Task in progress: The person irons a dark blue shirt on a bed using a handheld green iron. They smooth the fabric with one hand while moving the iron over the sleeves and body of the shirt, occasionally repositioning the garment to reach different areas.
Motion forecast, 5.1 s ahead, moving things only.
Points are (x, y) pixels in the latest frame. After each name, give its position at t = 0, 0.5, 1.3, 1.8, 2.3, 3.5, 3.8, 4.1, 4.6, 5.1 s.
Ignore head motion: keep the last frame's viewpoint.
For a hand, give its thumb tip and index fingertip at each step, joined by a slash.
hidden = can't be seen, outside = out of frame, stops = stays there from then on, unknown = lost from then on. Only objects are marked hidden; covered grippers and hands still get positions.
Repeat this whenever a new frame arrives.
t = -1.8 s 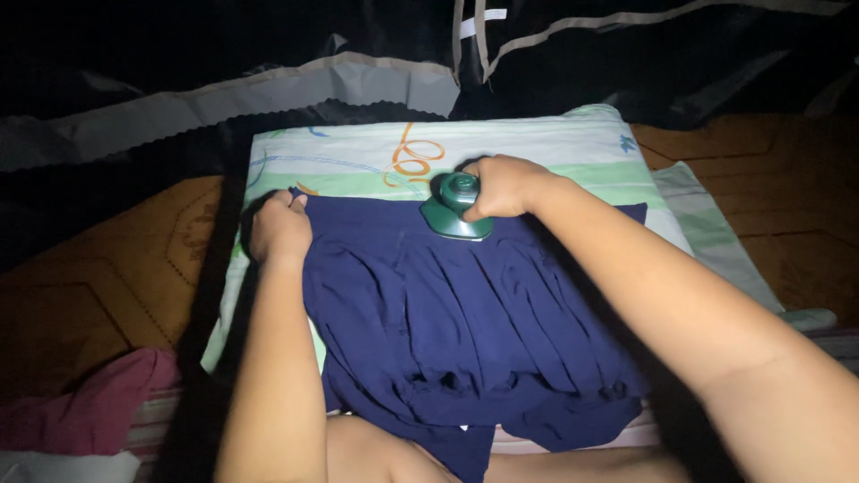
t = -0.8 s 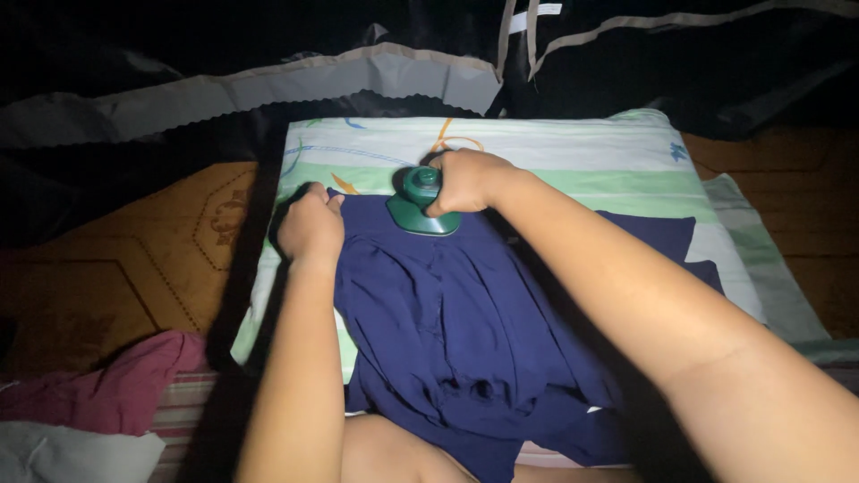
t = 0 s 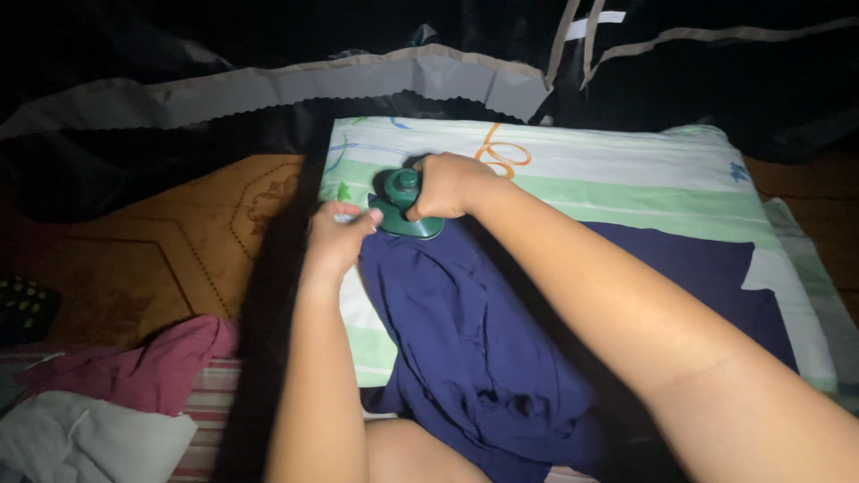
green handheld iron: (405, 204) (393, 201) (442, 210) (388, 200) (407, 202) (629, 230) (685, 240) (669, 253) (575, 230) (504, 224)
dark blue shirt: (517, 335) (510, 333) (508, 327) (499, 331) (507, 337) (543, 343) (531, 339) (530, 340) (533, 342) (523, 338)
left hand: (373, 210)/(359, 214) (344, 245)/(337, 237) (333, 229)/(336, 217) (332, 242)/(326, 228) (390, 249)/(391, 239) (399, 245)/(386, 229) (382, 213)/(366, 199) (363, 209)/(355, 193) (360, 205)/(349, 182) (354, 212)/(344, 193)
right hand: (414, 222)/(423, 189) (400, 217)/(406, 184) (454, 226)/(456, 194) (393, 217)/(406, 190) (415, 220)/(424, 184) (638, 250)/(639, 214) (695, 261)/(693, 230) (685, 278)/(672, 241) (596, 253)/(582, 218) (521, 245)/(508, 209)

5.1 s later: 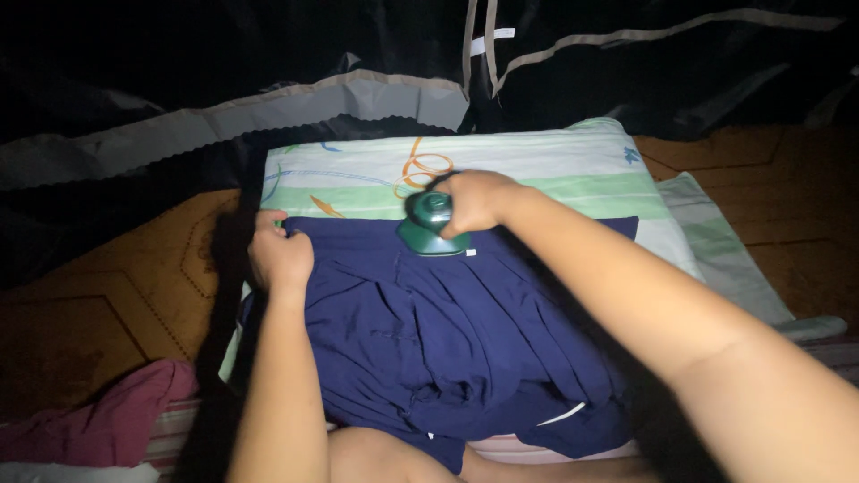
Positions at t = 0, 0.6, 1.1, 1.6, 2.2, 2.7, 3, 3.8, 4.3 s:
green handheld iron: (434, 224) (469, 226) (609, 228) (590, 227) (458, 224) (392, 227) (358, 228) (323, 227) (400, 224)
left hand: (293, 232)/(282, 215) (297, 236)/(283, 217) (289, 235)/(278, 219) (294, 239)/(280, 222) (299, 234)/(284, 221) (297, 234)/(282, 226) (294, 234)/(280, 228) (269, 243)/(267, 231) (313, 235)/(293, 239)
right hand: (449, 241)/(437, 210) (486, 244)/(476, 213) (621, 246)/(613, 218) (603, 245)/(592, 216) (474, 241)/(462, 212) (406, 245)/(400, 214) (371, 245)/(370, 215) (331, 243)/(345, 214) (410, 240)/(413, 211)

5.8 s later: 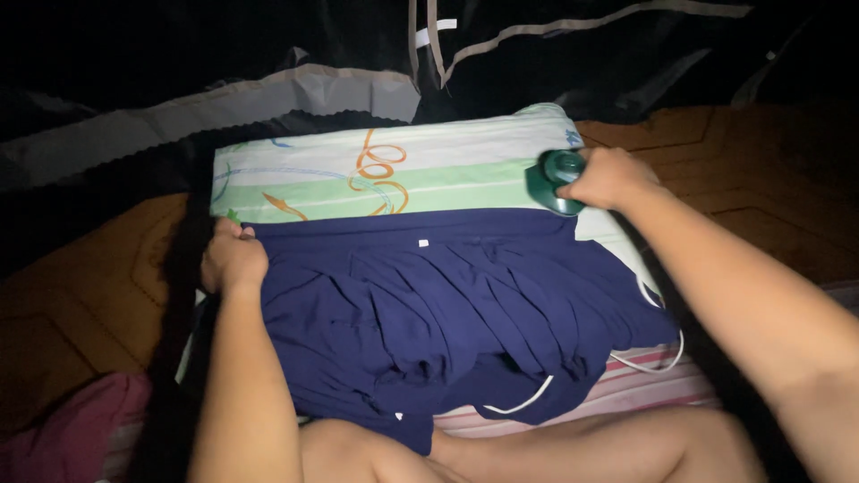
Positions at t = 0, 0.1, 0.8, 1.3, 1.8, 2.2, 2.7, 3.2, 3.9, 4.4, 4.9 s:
green handheld iron: (558, 181) (567, 177) (593, 214) (578, 201) (555, 203) (356, 183) (238, 230) (242, 222) (285, 212) (300, 238) (278, 246)
dark blue shirt: (440, 315) (438, 315) (438, 317) (444, 315) (442, 311) (427, 317) (397, 314) (393, 311) (387, 312) stops
left hand: (248, 232)/(237, 235) (247, 233)/(237, 233) (239, 233)/(230, 235) (237, 230)/(228, 236) (249, 248)/(221, 235) (241, 261)/(220, 251) (246, 286)/(231, 278) (223, 282)/(219, 293) (219, 287)/(188, 272) (248, 299)/(247, 294) (239, 315)/(232, 306)
right hand: (563, 198)/(574, 169) (571, 193)/(585, 168) (608, 231)/(601, 200) (593, 217)/(586, 186) (560, 220)/(569, 174) (355, 204)/(379, 165) (242, 245)/(251, 205) (254, 243)/(254, 212) (288, 226)/(300, 188) (317, 250)/(311, 219) (296, 260)/(286, 230)

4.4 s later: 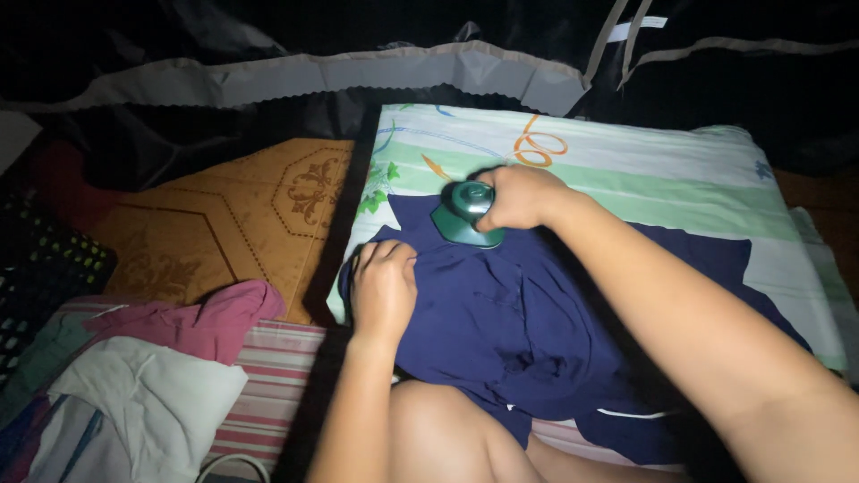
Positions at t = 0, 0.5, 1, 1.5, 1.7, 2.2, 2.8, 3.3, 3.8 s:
green handheld iron: (467, 215) (446, 217) (448, 215) (447, 214) (446, 215) (448, 225) (445, 238) (444, 234) (511, 197)
left hand: (410, 260)/(410, 255) (402, 273)/(397, 263) (414, 285)/(416, 283) (456, 316)/(446, 319) (461, 336)/(454, 336) (390, 246)/(374, 243) (372, 229)/(364, 230) (360, 230)/(351, 235) (427, 260)/(426, 249)
right hand: (484, 232)/(479, 199) (463, 236)/(455, 203) (465, 234)/(456, 200) (465, 233)/(456, 198) (462, 232)/(456, 199) (466, 246)/(458, 214) (461, 256)/(455, 224) (462, 254)/(455, 222) (518, 217)/(528, 195)

